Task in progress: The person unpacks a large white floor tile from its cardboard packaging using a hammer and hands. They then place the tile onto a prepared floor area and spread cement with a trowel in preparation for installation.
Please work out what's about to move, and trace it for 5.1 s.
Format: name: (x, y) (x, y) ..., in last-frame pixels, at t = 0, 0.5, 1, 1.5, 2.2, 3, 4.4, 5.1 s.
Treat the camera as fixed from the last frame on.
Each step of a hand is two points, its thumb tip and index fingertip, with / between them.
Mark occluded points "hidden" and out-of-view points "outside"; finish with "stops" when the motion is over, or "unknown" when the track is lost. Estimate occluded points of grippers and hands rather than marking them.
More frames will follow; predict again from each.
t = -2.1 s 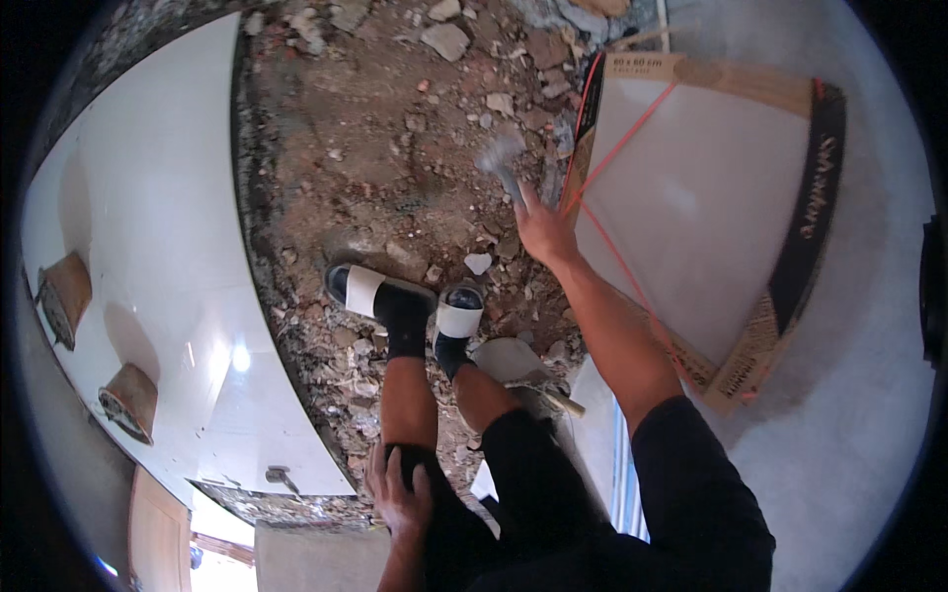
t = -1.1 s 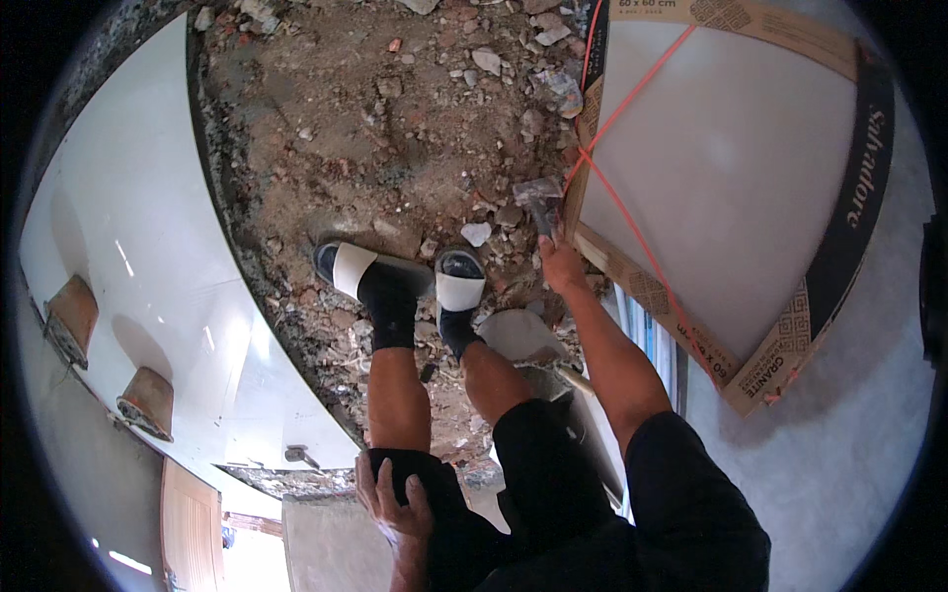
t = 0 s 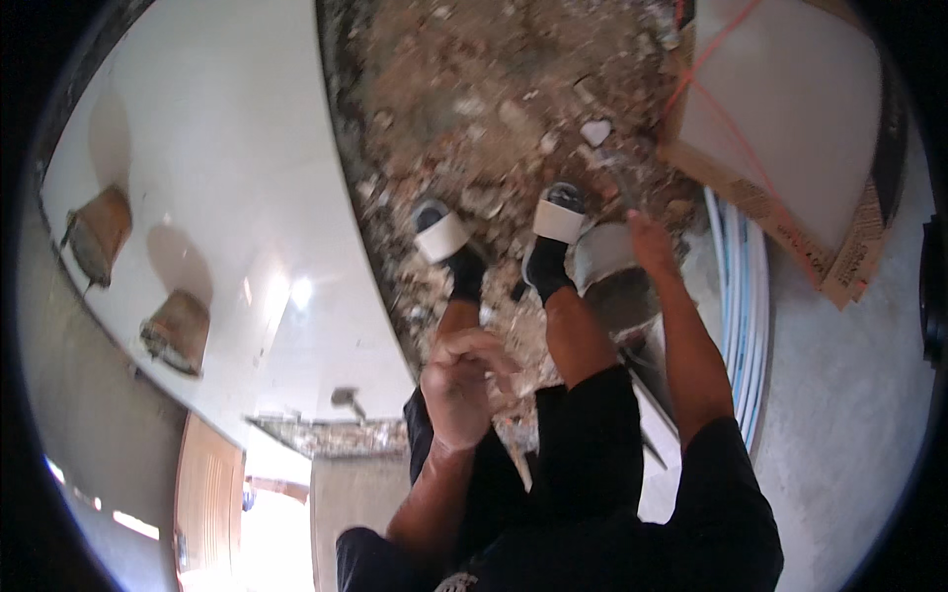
metal-handled hatchet hammer: (624, 188) (570, 285) (580, 340) (544, 350) (476, 304) stops
whitish mortar bucket: (615, 277) (615, 277) (615, 277) (615, 277) (615, 277) (615, 277) (559, 271) (456, 194)
wooden-handled trowel: (662, 287) (662, 287) (662, 287) (662, 287) (662, 287) (662, 287) (662, 287) (508, 154)
left hand: (409, 359)/(494, 329) outside (446, 368)/(496, 365) (503, 440)/(509, 430) (491, 374)/(494, 367) (479, 378)/(478, 374) (444, 392)/(421, 377) (453, 288)/(455, 277)
right hand: (631, 211)/(639, 202) (580, 309)/(582, 301) (590, 380)/(588, 372) (553, 373)/(560, 359) (492, 269)/(511, 250) (683, 319)/(709, 314) (668, 359)/(654, 364) (521, 168)/(528, 135)

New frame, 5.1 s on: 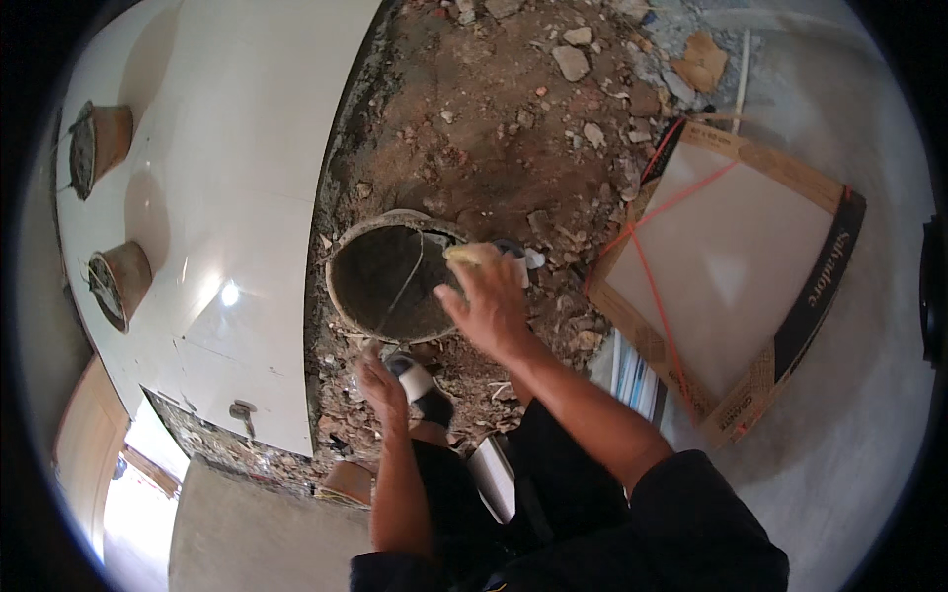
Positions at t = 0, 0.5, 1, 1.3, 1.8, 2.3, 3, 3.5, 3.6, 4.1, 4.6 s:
wooden-handled trowel: (452, 256) (489, 265) (493, 170) (580, 91) (608, 84) (606, 73) outside (498, 55) (461, 79) (286, 217) (208, 279)
left hand: (368, 355)/(373, 346) (333, 309)/(341, 302) (321, 311)/(332, 305) (327, 314)/(338, 307) (329, 314)/(342, 313) (331, 311)/(345, 312) (335, 314)/(344, 313) (322, 309)/(310, 298) (319, 304)/(296, 295) (299, 280)/(302, 252) (225, 332)/(214, 303)
right hand: (449, 284)/(464, 260) (526, 343)/(529, 306) (521, 209)/(534, 194) (575, 147)/(595, 144) (595, 120)/(606, 127) (579, 109)/(587, 121) (473, 10)/(474, 19) (500, 140)/(526, 125) (481, 178)/(507, 156) (597, 230)/(649, 202) (770, 343)/(791, 362)

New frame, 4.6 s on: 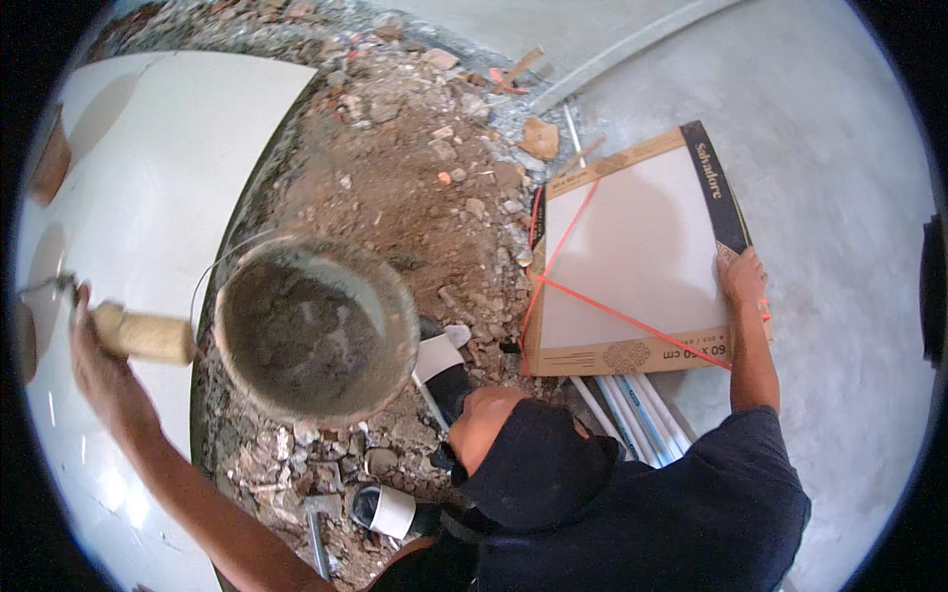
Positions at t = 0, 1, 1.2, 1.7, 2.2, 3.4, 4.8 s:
whitish mortar bucket: (315, 330) (315, 330) (319, 339) (400, 94) (365, 176) (372, 89) outside
wooden-handled trowel: (81, 303) (280, 182) (375, 163) (457, 39) (539, 101) (540, 181) (328, 207)
left hand: (77, 323)/(80, 291) (228, 295)/(191, 283) (209, 327)/(219, 357) (306, 36)/(287, 72) (396, 237)/(386, 236) (414, 129)/(412, 122) outside
right hand: (720, 254)/(747, 256) (333, 286)/(333, 249) (372, 249)/(369, 237) (445, 81)/(432, 92) (518, 136)/(519, 140) (515, 225)/(523, 223) (374, 243)/(374, 223)

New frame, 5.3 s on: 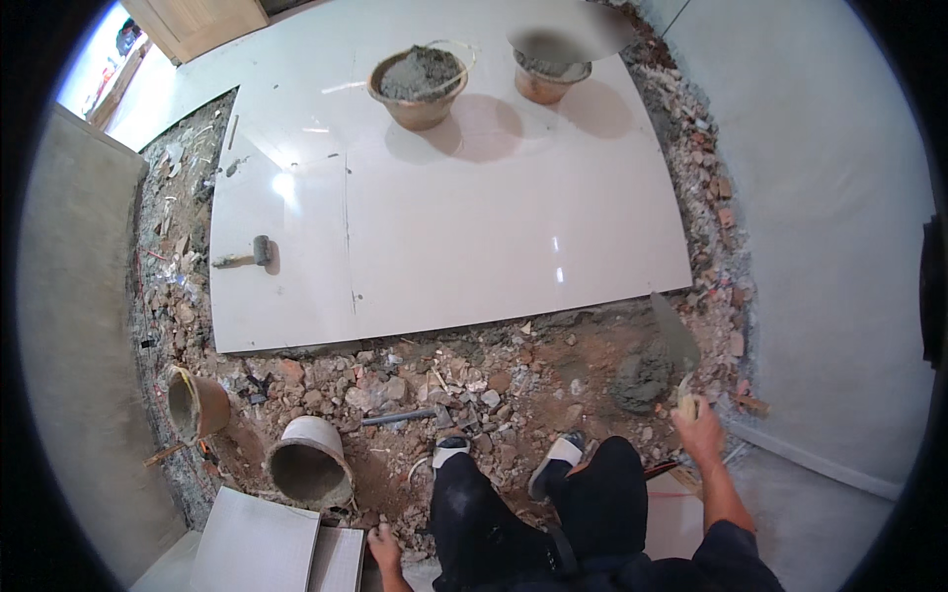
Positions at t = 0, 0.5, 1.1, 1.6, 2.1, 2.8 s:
wooden-handled trowel: (681, 355) (612, 365) (548, 340) (435, 320) (376, 344) (427, 338)
orange mortar bucket with yellow handle: (418, 87) (418, 87) (418, 87) (418, 87) (422, 95) (617, 402)
left hand: (382, 525)/(380, 529) (439, 493)/(443, 495) (555, 340)/(553, 342) (467, 332)/(481, 333) (426, 336)/(437, 336) (453, 376)/(448, 380)
right hand: (676, 413)/(693, 401) (639, 423)/(644, 410) (559, 356)/(546, 325) (473, 85)/(485, 89) (442, 62)/(438, 73) (659, 396)/(655, 418)

